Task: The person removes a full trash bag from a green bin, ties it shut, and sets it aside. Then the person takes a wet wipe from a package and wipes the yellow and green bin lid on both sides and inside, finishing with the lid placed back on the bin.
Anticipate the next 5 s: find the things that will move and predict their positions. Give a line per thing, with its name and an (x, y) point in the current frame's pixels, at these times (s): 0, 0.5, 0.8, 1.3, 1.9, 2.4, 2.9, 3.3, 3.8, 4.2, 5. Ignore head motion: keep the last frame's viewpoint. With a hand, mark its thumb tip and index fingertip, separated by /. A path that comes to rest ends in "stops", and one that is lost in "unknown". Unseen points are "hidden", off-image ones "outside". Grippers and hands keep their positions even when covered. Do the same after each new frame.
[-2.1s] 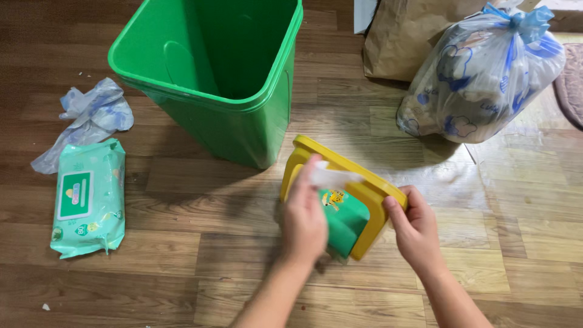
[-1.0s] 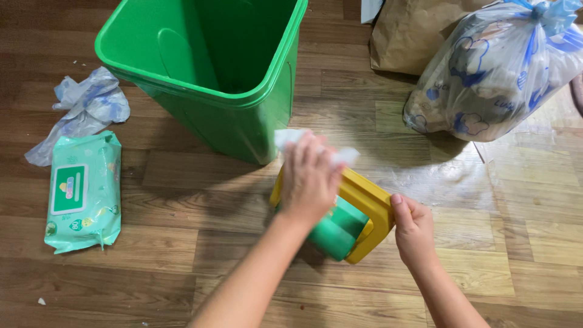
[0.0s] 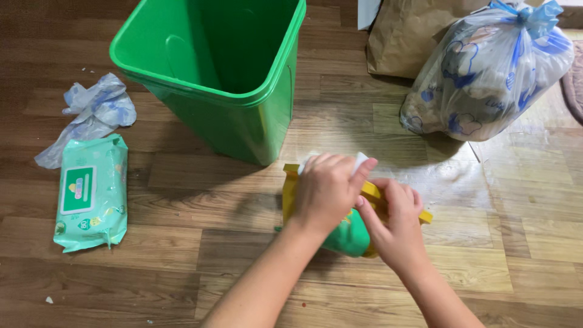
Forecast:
yellow and green bin lid: (351, 211) (342, 211) (346, 199) (341, 198) (341, 192) (347, 193) (344, 197) (348, 208) (315, 196) (342, 202) (327, 208)
white wet wipe: (335, 162) (303, 160) (303, 180) (303, 193) (337, 197) (339, 200) (336, 204) (298, 169) (354, 176) (322, 197) (270, 207)
left hand: (370, 163)/(352, 174) (329, 162)/(320, 144) (321, 189)/(303, 159) (311, 183)/(296, 159) (354, 204)/(330, 170) (356, 216)/(333, 178) (357, 218)/(329, 181) (292, 150)/(304, 146) (389, 192)/(381, 185) (331, 202)/(331, 167) (265, 204)/(267, 190)
right hand: (363, 201)/(373, 191) (389, 210)/(395, 210) (396, 206)/(401, 209) (381, 206)/(389, 214) (392, 204)/(395, 210) (397, 209)/(403, 213) (391, 216)/(403, 220) (421, 228)/(405, 216) (362, 225)/(382, 183) (365, 239)/(378, 226) (390, 213)/(380, 213)

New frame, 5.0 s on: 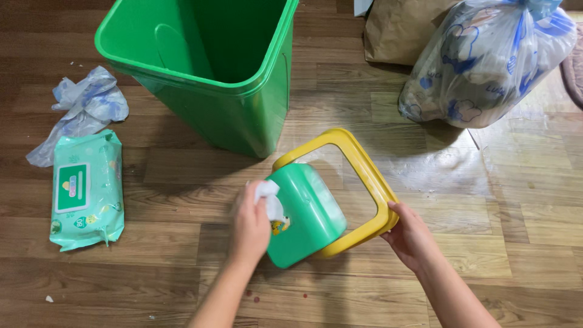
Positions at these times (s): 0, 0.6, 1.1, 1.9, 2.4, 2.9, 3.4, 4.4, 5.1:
yellow and green bin lid: (328, 199) (332, 194) (328, 187) (325, 196) (332, 195) (342, 197) (347, 194) (348, 188) (346, 186)
white wet wipe: (270, 200) (285, 197) (331, 217) (347, 169) (311, 174) (314, 152) (312, 159) (344, 216) (332, 183)
left hand: (264, 196)/(265, 181) (289, 208)/(285, 194) (344, 231)/(348, 204) (358, 186)/(355, 148) (312, 191)/(309, 158) (322, 164)/(301, 139) (323, 166)/(309, 149) (338, 233)/(331, 203) (341, 198)/(331, 172)
right hand: (392, 202)/(382, 202) (372, 216)/(365, 211) (360, 215)/(357, 204) (351, 227)/(351, 212) (359, 224)/(357, 211) (375, 221)/(373, 212) (383, 218)/(377, 214) (390, 214)/(383, 211) (386, 207)/(377, 205)

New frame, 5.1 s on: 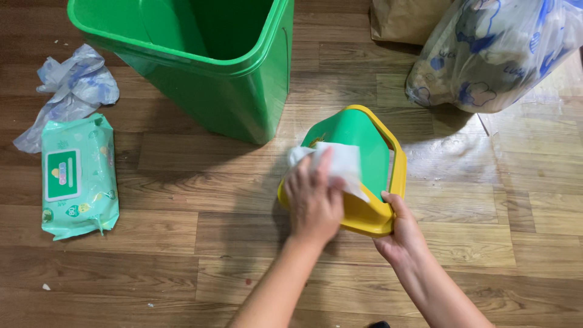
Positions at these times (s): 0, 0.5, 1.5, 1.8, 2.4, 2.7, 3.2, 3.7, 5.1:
yellow and green bin lid: (348, 171) (353, 175) (357, 181) (350, 178) (348, 175) (343, 176) (357, 175) (361, 171) (339, 171)
white wet wipe: (332, 167) (324, 167) (319, 172) (303, 125) (337, 142) (347, 121) (344, 166) (341, 200) (361, 154)
left hand: (343, 182)/(332, 155) (323, 181)/(316, 160) (320, 184)/(310, 160) (303, 136)/(307, 132) (351, 162)/(348, 120) (350, 138)/(352, 102) (356, 188)/(347, 148) (337, 213)/(325, 181) (378, 180)/(377, 137)
right hand: (389, 193)/(379, 191) (384, 205)/(384, 198) (387, 212)/(390, 200) (374, 214)/(377, 202) (366, 210)/(369, 198) (367, 210)/(370, 197) (381, 206)/(383, 193) (398, 202)/(392, 193) (361, 216)/(363, 204)

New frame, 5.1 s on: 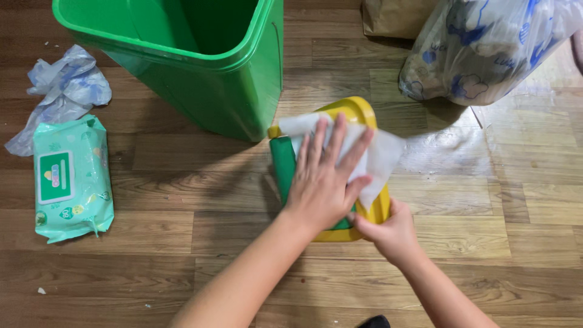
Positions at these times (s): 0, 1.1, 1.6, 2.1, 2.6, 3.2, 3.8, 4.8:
yellow and green bin lid: (332, 170) (371, 157) (369, 148) (372, 150) (372, 157) (361, 152) (356, 166) (326, 167)
white wet wipe: (351, 153) (302, 160) (347, 194) (330, 169) (293, 149) (371, 179) (338, 140) (259, 194)
left hand: (368, 179)/(367, 135) (294, 172)/(301, 154) (363, 212)/(337, 174) (358, 189)/(335, 149) (315, 168)/(312, 143) (391, 227)/(408, 190) (377, 181)/(382, 140) (256, 186)/(261, 184)
right hand: (353, 216)/(356, 203) (426, 197)/(410, 183) (416, 184)/(398, 173) (417, 185)/(401, 171) (421, 189)/(407, 176) (413, 184)/(393, 170) (397, 187)/(381, 177) (322, 234)/(322, 201)

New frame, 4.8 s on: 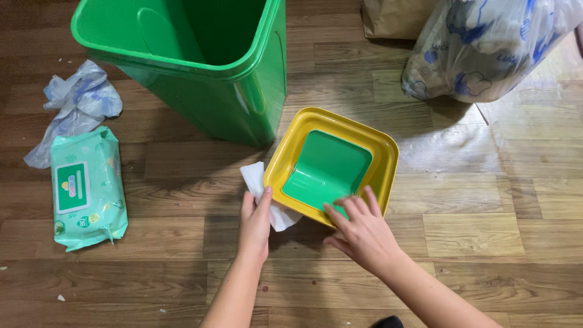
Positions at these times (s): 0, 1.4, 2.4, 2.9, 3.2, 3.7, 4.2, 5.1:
yellow and green bin lid: (332, 169) (345, 154) (358, 145) (350, 141) (357, 138) (357, 139) (348, 133) (352, 131)
white wet wipe: (267, 197) (324, 205) (266, 175) (283, 186) (303, 192) (321, 196) (343, 191) (336, 203)
left hand: (264, 190)/(269, 188) (328, 224)/(338, 210) (279, 195)/(286, 178) (310, 205)/(317, 190) (325, 218)/(335, 201) (331, 219)/(346, 205) (359, 227)/(378, 196) (346, 224)/(363, 207)
right hand: (331, 234)/(329, 202) (356, 231)/(354, 201) (365, 228)/(359, 193) (361, 226)/(356, 196) (363, 222)/(358, 195) (370, 230)/(360, 194) (370, 231)/(360, 201) (388, 190)/(364, 184)

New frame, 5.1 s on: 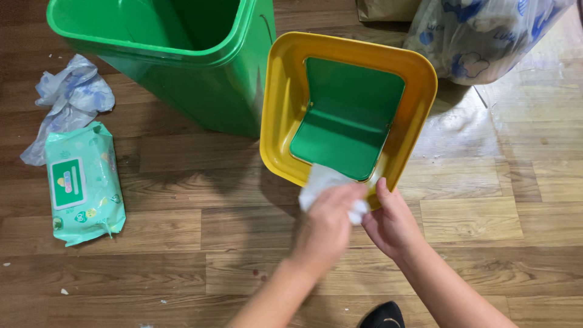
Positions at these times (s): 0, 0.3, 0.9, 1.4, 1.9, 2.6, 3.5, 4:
yellow and green bin lid: (347, 118) (353, 125) (353, 121) (342, 156) (345, 154) (325, 152) (314, 160) (315, 162)
white wet wipe: (332, 191) (290, 176) (287, 179) (294, 198) (301, 189) (324, 206) (307, 202) (302, 199)
left hand: (341, 212)/(359, 195) (314, 204)/(333, 188) (309, 203)/(319, 193) (305, 225)/(312, 218) (336, 207)/(350, 197) (337, 226)/(338, 212) (314, 224)/(317, 194) (332, 216)/(312, 196)
right hand: (385, 177)/(360, 172) (396, 177)/(363, 169) (389, 170)/(389, 156) (362, 217)/(366, 182) (361, 186)/(363, 181) (352, 184)/(354, 181) (349, 179)/(356, 165) (350, 179)/(356, 165)

